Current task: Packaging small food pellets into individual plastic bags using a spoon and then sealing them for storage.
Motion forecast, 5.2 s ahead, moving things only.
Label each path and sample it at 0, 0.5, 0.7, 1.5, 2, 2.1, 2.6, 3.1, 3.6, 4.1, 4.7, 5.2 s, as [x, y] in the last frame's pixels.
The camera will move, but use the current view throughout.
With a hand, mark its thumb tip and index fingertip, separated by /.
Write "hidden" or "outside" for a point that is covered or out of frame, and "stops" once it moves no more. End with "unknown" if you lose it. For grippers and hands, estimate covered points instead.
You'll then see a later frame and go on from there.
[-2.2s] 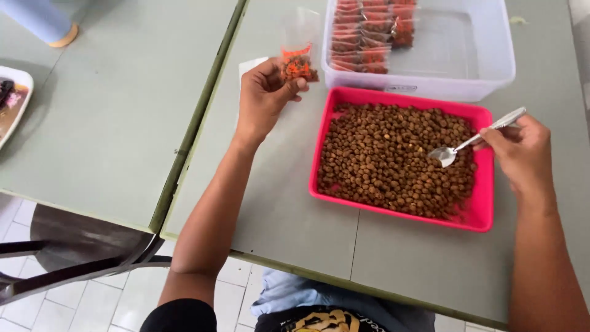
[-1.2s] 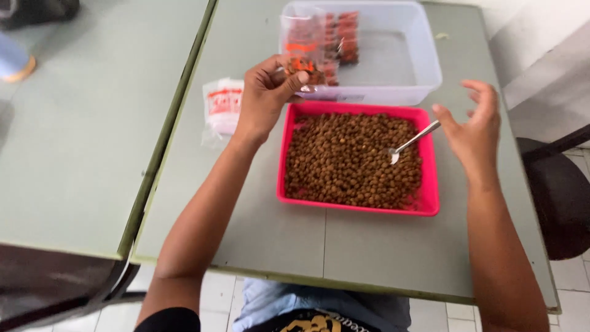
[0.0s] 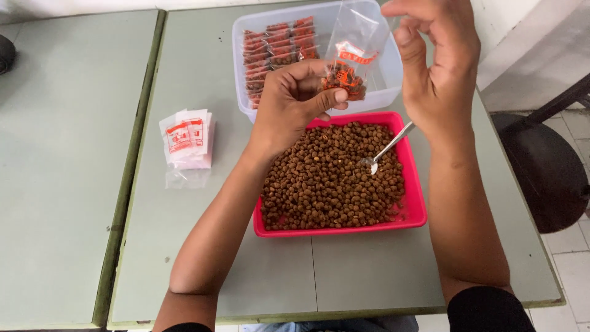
clear plastic bag of pellets with orange print: [353, 55] [355, 59] [357, 65] [323, 38] [321, 39] [321, 38] [325, 40] [312, 31] [311, 46] [284, 107] [277, 122] [278, 124]
metal spoon: [388, 148] [388, 148] [388, 148] [388, 148] [388, 148] [388, 148] [388, 148] [388, 148] [394, 146] [384, 150] [428, 115] [397, 132]
left hand: [346, 94]/[347, 70] [346, 95]/[346, 83] [355, 116]/[355, 78] [334, 84]/[334, 56] [326, 77]/[329, 56] [322, 74]/[328, 55] [328, 78]/[328, 62] [318, 70]/[318, 48] [317, 63]/[316, 51] [301, 126]/[300, 121] [289, 143]/[282, 143] [287, 143]/[283, 144]
right hand: [405, 22]/[387, 17] [406, 23]/[398, 32] [401, 28]/[392, 40] [348, 59]/[354, 57] [338, 63]/[343, 62] [343, 62]/[344, 63] [335, 66]/[338, 59] [457, 35]/[462, 36] [401, 128]/[411, 123] [389, 134]/[386, 140] [453, 107]/[444, 115] [412, 118]/[407, 125]

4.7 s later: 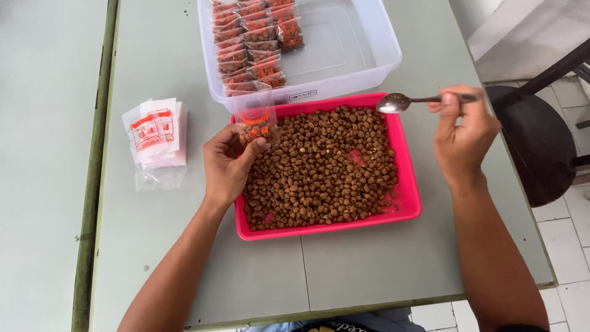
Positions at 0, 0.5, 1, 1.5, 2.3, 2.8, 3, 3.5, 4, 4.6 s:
metal spoon: [425, 100] [389, 119] [390, 114] [416, 104] [369, 137] [398, 115] [409, 120] [374, 143] [373, 145] [378, 137]
right hand: [453, 90]/[442, 98] [406, 103]/[401, 111] [420, 107]/[410, 112] [440, 94]/[430, 99] [387, 141]/[375, 139] [409, 115]/[404, 123] [421, 112]/[415, 121] [383, 123]/[377, 138] [387, 118]/[382, 129] [396, 110]/[390, 122]

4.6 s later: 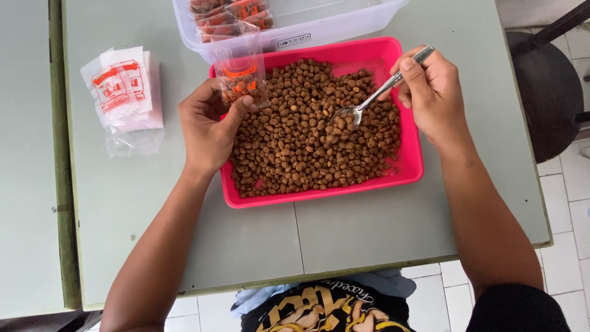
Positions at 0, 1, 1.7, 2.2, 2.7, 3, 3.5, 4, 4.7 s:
clear plastic bag of pellets with orange print: [240, 70] [240, 70] [240, 69] [240, 70] [240, 70] [239, 69] [240, 69] [242, 71] [261, 85]
metal spoon: [380, 91] [381, 105] [362, 111] [372, 97] [377, 92] [390, 84] [368, 108] [373, 96] [383, 27]
left hand: [251, 96]/[246, 97] [255, 96]/[249, 96] [250, 97]/[245, 100] [250, 97]/[245, 95] [250, 96]/[246, 93] [249, 97]/[245, 96] [255, 95]/[249, 94] [252, 98]/[246, 97] [259, 109]/[249, 88]
right hand: [404, 57]/[395, 72] [406, 87]/[388, 96] [367, 92]/[362, 106] [388, 70]/[381, 81] [396, 67]/[389, 77] [419, 78]/[408, 77] [385, 87]/[371, 96] [398, 63]/[387, 72] outside

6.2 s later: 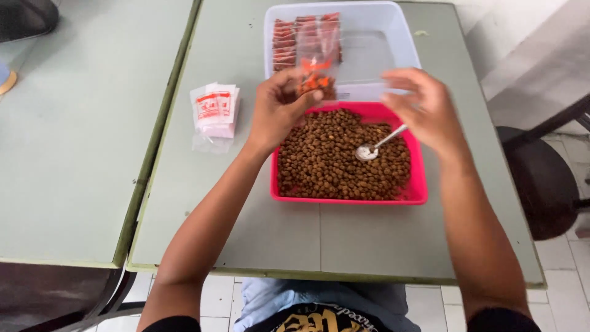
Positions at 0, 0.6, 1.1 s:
clear plastic bag of pellets with orange print: [317, 63] [374, 40] [368, 40]
left hand: [326, 93]/[317, 76] [366, 41]/[372, 37] [353, 39]/[359, 32]
right hand: [380, 96]/[386, 76] [383, 41]/[378, 36] [373, 40]/[378, 37]

